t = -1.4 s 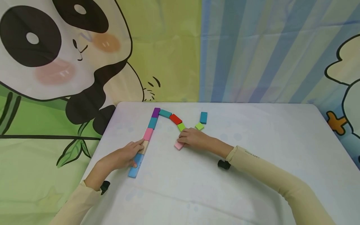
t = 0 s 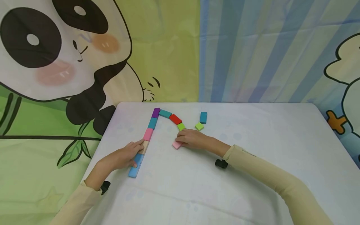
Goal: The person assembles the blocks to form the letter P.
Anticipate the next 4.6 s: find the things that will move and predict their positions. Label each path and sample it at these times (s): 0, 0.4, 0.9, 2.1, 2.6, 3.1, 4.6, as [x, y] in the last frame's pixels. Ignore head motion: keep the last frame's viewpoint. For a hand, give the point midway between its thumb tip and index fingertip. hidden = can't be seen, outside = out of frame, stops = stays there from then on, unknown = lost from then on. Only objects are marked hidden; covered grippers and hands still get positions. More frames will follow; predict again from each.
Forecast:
teal rectangular block: [203, 117] [204, 118] [205, 119] [162, 148] stops
small lime green square block: [199, 126] [199, 126] [199, 126] [199, 126] [199, 126] [198, 125] [151, 146]
right hand: [177, 144] [193, 122] [203, 119] [161, 150] [176, 130] [192, 128] unknown

